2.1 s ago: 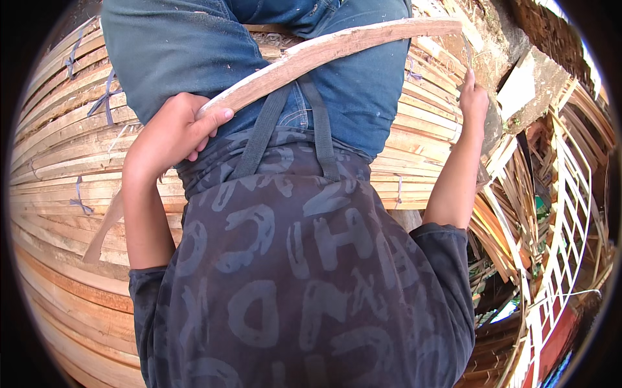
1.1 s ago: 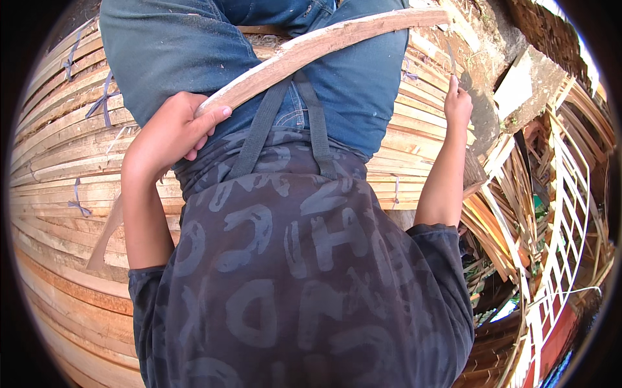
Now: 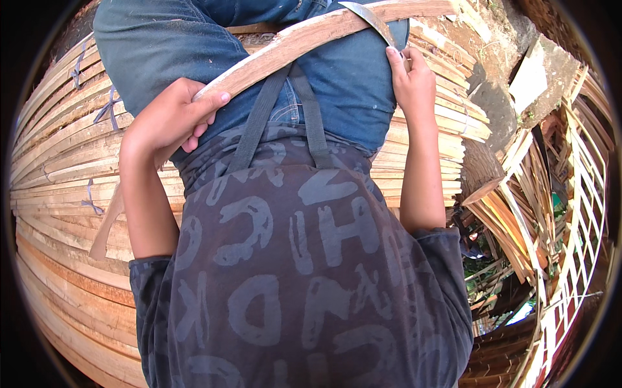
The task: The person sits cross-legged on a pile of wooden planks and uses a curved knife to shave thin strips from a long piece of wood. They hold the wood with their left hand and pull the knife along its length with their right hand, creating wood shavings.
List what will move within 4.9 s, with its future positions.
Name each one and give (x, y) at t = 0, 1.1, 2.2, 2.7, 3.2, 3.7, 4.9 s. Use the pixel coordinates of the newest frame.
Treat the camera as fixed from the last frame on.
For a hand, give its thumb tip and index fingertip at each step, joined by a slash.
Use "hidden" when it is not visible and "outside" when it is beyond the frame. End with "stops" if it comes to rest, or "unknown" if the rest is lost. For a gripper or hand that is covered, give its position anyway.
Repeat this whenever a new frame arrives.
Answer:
long wooden strip: (263, 63) (263, 60) (262, 58) (265, 54) (271, 57) (273, 56) (280, 60)
curved knife: (386, 36) (375, 33) (367, 27) (385, 27) (424, 37) (409, 38) (418, 43)
left hand: (230, 94)/(209, 121) (229, 91)/(206, 119) (227, 88)/(204, 116) (224, 87)/(198, 115) (230, 87)/(207, 114) (236, 86)/(215, 112) (243, 86)/(220, 111)
right hand: (385, 51)/(400, 57) (377, 60)/(384, 38) (377, 50)/(375, 29) (390, 49)/(391, 29) (427, 55)/(430, 39) (411, 64)/(414, 45) (421, 68)/(425, 50)

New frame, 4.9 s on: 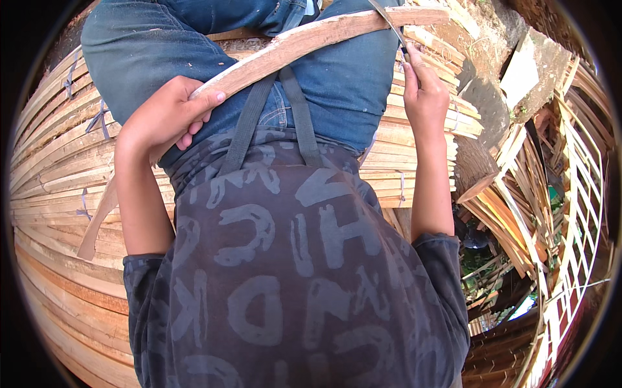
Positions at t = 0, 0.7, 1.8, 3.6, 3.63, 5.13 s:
curved knife: (400, 39) (414, 38) (377, 39) (375, 34) (375, 34) (404, 28)
left hand: (225, 92)/(205, 118) (224, 96)/(204, 121) (220, 98)/(205, 122) (223, 97)/(208, 118) (223, 98)/(207, 118) (222, 93)/(213, 108)
right hand: (405, 64)/(407, 46) (422, 59)/(423, 40) (390, 74)/(385, 49) (381, 61)/(388, 55) (380, 62)/(387, 56) (404, 40)/(394, 52)

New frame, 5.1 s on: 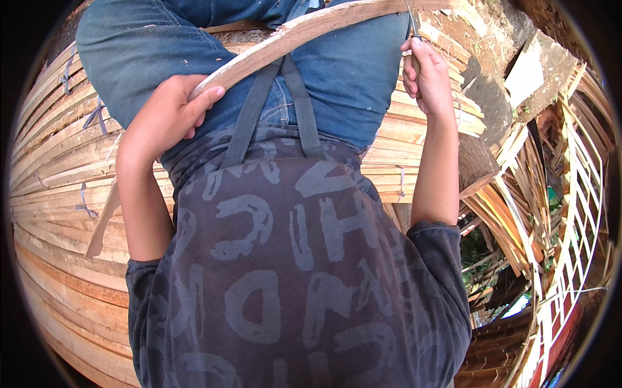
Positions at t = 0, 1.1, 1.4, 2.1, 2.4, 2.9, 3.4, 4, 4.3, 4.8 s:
curved knife: (413, 27) (421, 27) (428, 26) (398, 22) (456, 34) (426, 24) (376, 29) (423, 29) (456, 40) (422, 27)
left hand: (222, 89)/(213, 103) (229, 86)/(212, 108) (231, 86)/(214, 107) (229, 83)/(213, 106) (224, 86)/(207, 109) (227, 85)/(211, 106) (227, 85)/(210, 107) (221, 84)/(207, 104) (215, 89)/(200, 111) (213, 89)/(198, 111)
right hand: (412, 40)/(400, 51) (420, 38)/(414, 54) (422, 39)/(425, 52) (400, 33)/(399, 53) (446, 45)/(440, 62) (416, 32)/(417, 56) (386, 39)/(390, 63) (408, 38)/(407, 55) (444, 46)/(438, 64) (409, 31)/(410, 52)

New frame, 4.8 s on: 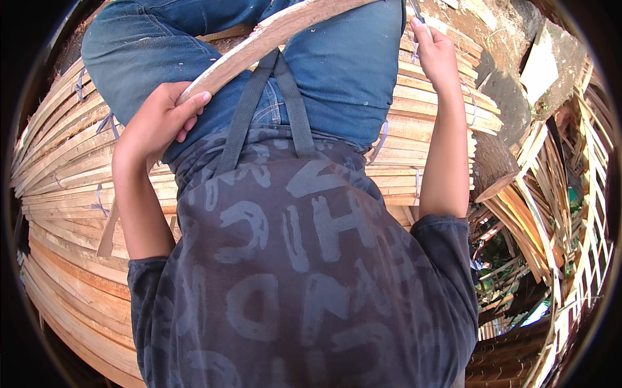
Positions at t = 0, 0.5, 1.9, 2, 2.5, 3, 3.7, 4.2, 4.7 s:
long wooden strip: (242, 56) (239, 57) (238, 90) (234, 89) (241, 83) stops
curved knife: (418, 14) (402, 19) (396, 19) (375, 24) (408, 15) (403, 12) (378, 21) (409, 11) (405, 14)
left hand: (209, 93)/(197, 115) (208, 95)/(196, 115) (202, 133)/(199, 152) (201, 131)/(199, 149) (205, 126)/(198, 147) (205, 121)/(199, 142) (207, 119)/(201, 139) stops
right hand: (405, 19)/(410, 41) (408, 25)/(410, 46) (395, 36)/(416, 42) (386, 39)/(408, 43) (407, 34)/(424, 34) (401, 35)/(418, 35) (384, 41)/(398, 29) (400, 37)/(416, 34) (403, 34)/(417, 32)

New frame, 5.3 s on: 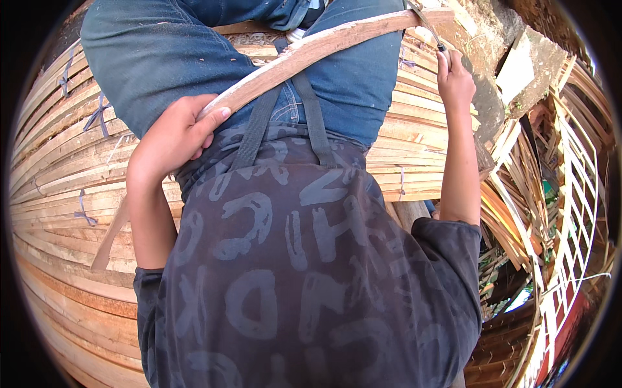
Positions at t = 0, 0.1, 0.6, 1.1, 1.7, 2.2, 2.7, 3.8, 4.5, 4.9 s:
long wooden strip: (265, 78) (265, 76) (264, 77) (266, 82) (258, 80) (250, 82) (246, 79) (251, 78) stops
curved knife: (436, 39) (428, 40) (417, 36) (439, 49) (414, 43) (399, 37) (390, 40) (405, 41) (451, 46) (400, 38)
left hand: (227, 111)/(220, 128) (229, 104)/(222, 122) (227, 106)/(218, 125) (227, 111)/(216, 128) (217, 114)/(211, 130) (208, 118)/(198, 140) (205, 120)/(195, 139) (208, 117)/(197, 135) stops
right hand: (434, 57)/(443, 58) (424, 57)/(435, 58) (417, 54)/(430, 57) (437, 62)/(448, 67) (417, 66)/(429, 65) (409, 62)/(419, 52) (395, 63)/(406, 48) (406, 55)/(414, 50) (448, 61)/(452, 60) (398, 51)/(407, 46)

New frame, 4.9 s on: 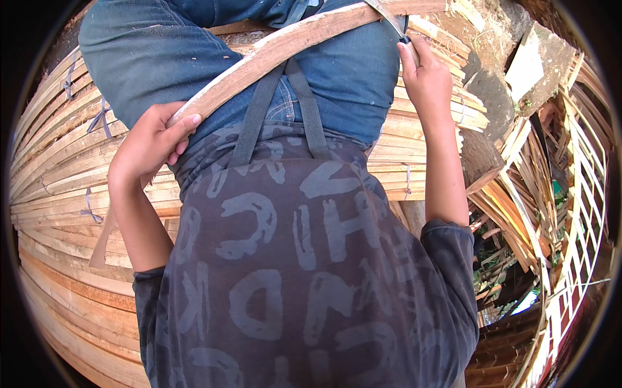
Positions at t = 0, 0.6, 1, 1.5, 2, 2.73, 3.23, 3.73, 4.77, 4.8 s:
long wooden strip: (242, 74) (245, 73) (245, 73) (241, 74) (242, 75) (241, 75) (241, 74) (245, 71) (255, 69) (255, 69)
curved knife: (398, 30) (371, 34) (370, 31) (372, 23) (376, 29) (462, 40) (415, 30) (396, 33) (415, 29) (402, 28)
left hand: (200, 115)/(192, 135) (202, 114)/(193, 133) (201, 113)/(194, 132) (199, 117)/(193, 135) (201, 114)/(192, 134) (201, 116)/(192, 135) (199, 112)/(189, 132) (202, 109)/(191, 128) (214, 105)/(203, 123) (213, 105)/(202, 123)
right hand: (397, 44)/(407, 38) (385, 49)/(394, 41) (374, 48)/(385, 38) (376, 38)/(388, 31) (381, 45)/(391, 38) (453, 47)/(458, 50) (414, 45)/(422, 43) (398, 49)/(408, 41) (413, 45)/(422, 39) (403, 46)/(413, 38)

